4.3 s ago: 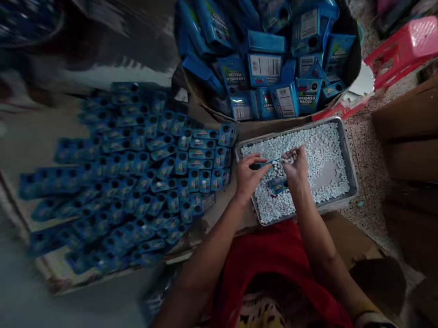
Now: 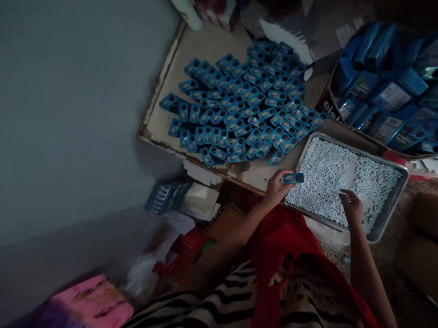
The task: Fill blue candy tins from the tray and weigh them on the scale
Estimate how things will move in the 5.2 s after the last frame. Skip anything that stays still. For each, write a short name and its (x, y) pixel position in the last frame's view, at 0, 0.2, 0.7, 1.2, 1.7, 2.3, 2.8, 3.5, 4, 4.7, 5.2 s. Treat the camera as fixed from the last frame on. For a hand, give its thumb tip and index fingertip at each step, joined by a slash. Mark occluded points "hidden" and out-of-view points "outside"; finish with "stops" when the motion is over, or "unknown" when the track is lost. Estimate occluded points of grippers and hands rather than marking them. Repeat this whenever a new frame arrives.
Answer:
blue candy tin: (293, 179) (251, 176) (246, 167) stops
blue candy tin: hidden hidden hidden (341, 82) (339, 96) (331, 151) (303, 159) (312, 157) (322, 167) (339, 168) (334, 172)
blue candy tin: hidden hidden hidden (378, 133) (372, 128) (329, 164) (307, 169) (318, 167) (330, 175) (343, 180) (334, 181)
left hand: (292, 182)/(290, 173) (256, 178)/(252, 171) (256, 169)/(254, 161) (344, 85)/(348, 87) (341, 106)/(328, 99) (323, 153)/(331, 146) (303, 178)/(301, 156) (319, 173)/(310, 158) (334, 179)/(322, 168) (340, 188)/(335, 166) (328, 185)/(335, 169)
right hand: (339, 193)/(340, 192) (328, 190)/(329, 186) (356, 170)/(356, 166) (370, 138)/(383, 138) (372, 133)/(366, 133) (330, 163)/(328, 165) (324, 168)/(314, 177) (344, 195)/(350, 190) (340, 191)/(345, 183) (356, 194)/(355, 195) (384, 190)/(370, 189)

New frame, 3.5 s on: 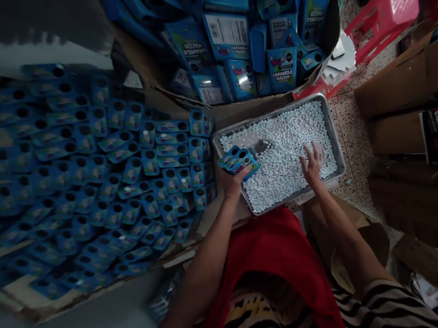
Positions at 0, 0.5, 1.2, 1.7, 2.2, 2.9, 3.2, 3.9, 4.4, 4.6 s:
blue candy tin: (231, 159) (255, 153) (263, 146) (263, 153) (259, 155) (251, 140) (270, 136) (263, 164) (255, 163) (255, 161)
blue candy tin: (244, 164) (267, 155) (274, 156) (267, 164) (263, 165) (256, 149) (273, 144) (268, 173) (258, 170) (258, 170)
left hand: (252, 167)/(233, 159) (273, 154)/(258, 152) (279, 164)/(259, 146) (270, 168)/(260, 150) (270, 170)/(261, 152) (263, 159)/(251, 138) (276, 157)/(269, 133) (272, 179)/(261, 159) (263, 166)/(256, 158) (264, 164)/(256, 156)
right hand: (296, 158)/(297, 148) (289, 158)/(288, 146) (301, 149)/(301, 151) (301, 143)/(293, 150) (293, 133)/(278, 146) (300, 128)/(304, 122) (289, 129)/(290, 121) (295, 146)/(293, 148) (288, 140)/(290, 143) (289, 132)/(287, 139)

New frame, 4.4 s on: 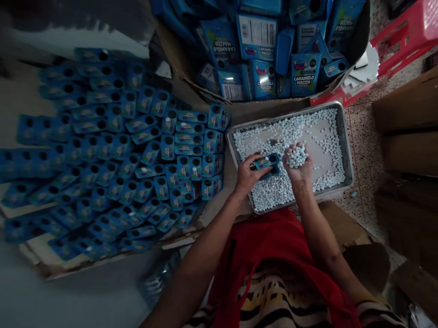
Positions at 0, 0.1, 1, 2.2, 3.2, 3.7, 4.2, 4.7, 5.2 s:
blue candy tin: (264, 162) (265, 160) (266, 148) (257, 148) (269, 141) (260, 145) (258, 151) (222, 210) (224, 184)
left hand: (271, 166)/(266, 157) (273, 164)/(267, 155) (270, 150)/(270, 140) (257, 156)/(254, 143) (273, 148)/(272, 136) (260, 152)/(260, 140) (266, 156)/(259, 142) (223, 210)/(216, 207) (243, 175)/(241, 167)
right hand: (301, 144)/(302, 147) (303, 137)/(300, 144) (297, 129)/(290, 143) (299, 140)/(299, 150) (322, 125)/(312, 139) (289, 168)/(290, 160) (282, 179)/(284, 156) (281, 165)/(285, 161) (304, 156)/(304, 158)

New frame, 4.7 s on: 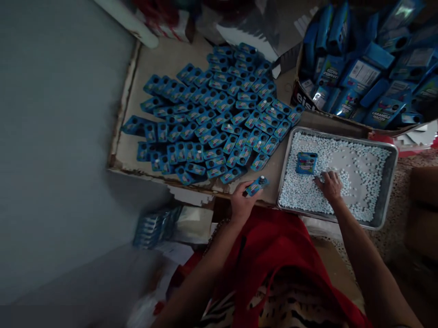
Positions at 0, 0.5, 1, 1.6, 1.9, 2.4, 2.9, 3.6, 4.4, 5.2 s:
blue candy tin: (256, 187) (269, 167) stops
blue candy tin: (306, 163) (306, 163) (310, 164) (314, 173) (316, 172) (313, 166) (303, 163) (312, 168) (310, 167) (306, 175)
left hand: (260, 186)/(255, 181) (288, 167)/(289, 160) (304, 171)/(310, 161) (305, 175)/(313, 170) (305, 176)/(315, 171) (309, 172)/(312, 164) (301, 170)/(303, 160) (308, 174)/(312, 165) (308, 172)/(309, 162) (303, 179)/(308, 171)
right hand: (315, 177)/(319, 176) (344, 177)/(343, 179) (357, 174)/(349, 184) (346, 165)/(336, 173) (350, 165)/(338, 173) (343, 175)/(333, 174) (320, 165)/(322, 167) (346, 158)/(337, 168) (335, 181)/(334, 180) (318, 183)/(309, 173)

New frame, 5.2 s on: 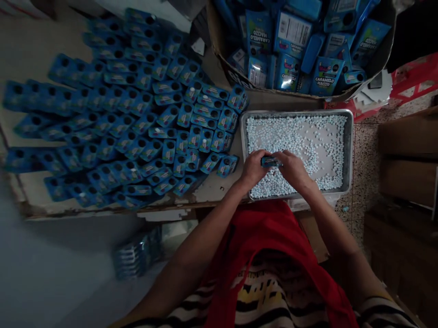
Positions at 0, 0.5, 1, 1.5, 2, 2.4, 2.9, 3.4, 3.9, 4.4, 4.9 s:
blue candy tin: (271, 161) (268, 158) (267, 160) (214, 199) (197, 162) (195, 180) stops
blue candy tin: hidden hidden hidden hidden (290, 32) (290, 32) (291, 31) (279, 61) (268, 105) (280, 135) (281, 157)
blue candy tin: hidden hidden hidden hidden hidden (321, 31) (334, 8) (307, 103) (288, 141) (281, 154) (281, 169)
left hand: (267, 167)/(270, 157) (270, 165)/(268, 155) (267, 166)/(267, 157) (216, 197)/(211, 193) (202, 147)/(198, 144) (298, 46)/(287, 21) (294, 56)/(299, 28) (274, 86)/(263, 61) (269, 118)/(260, 106) (276, 142)/(274, 133) (286, 167)/(286, 149)
right hand: (282, 167)/(270, 159) (297, 165)/(298, 166) (276, 163)/(266, 158) (282, 173)/(284, 175) (322, 62)/(322, 56) (311, 27)/(308, 10) (342, 9)/(340, 23) (312, 121)/(321, 113) (299, 131)/(301, 139) (289, 144)/(290, 153) (278, 152)/(285, 164)

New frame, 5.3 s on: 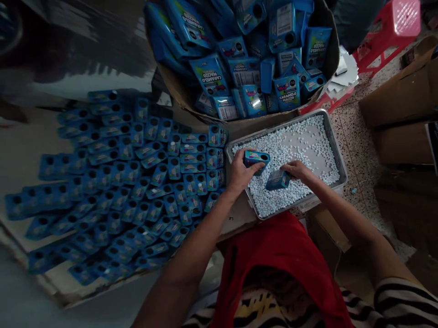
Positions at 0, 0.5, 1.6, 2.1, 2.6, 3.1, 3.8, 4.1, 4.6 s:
blue candy tin: (257, 159) (271, 171) (229, 180) (254, 163) (271, 150) (281, 153) (274, 163) (271, 163) (268, 159)
blue candy tin: (278, 179) (276, 180) (240, 183) (263, 168) (280, 156) (283, 162) (275, 171) (273, 171) (270, 167)
left hand: (267, 165)/(259, 155) (277, 182)/(267, 166) (252, 184)/(223, 179) unknown

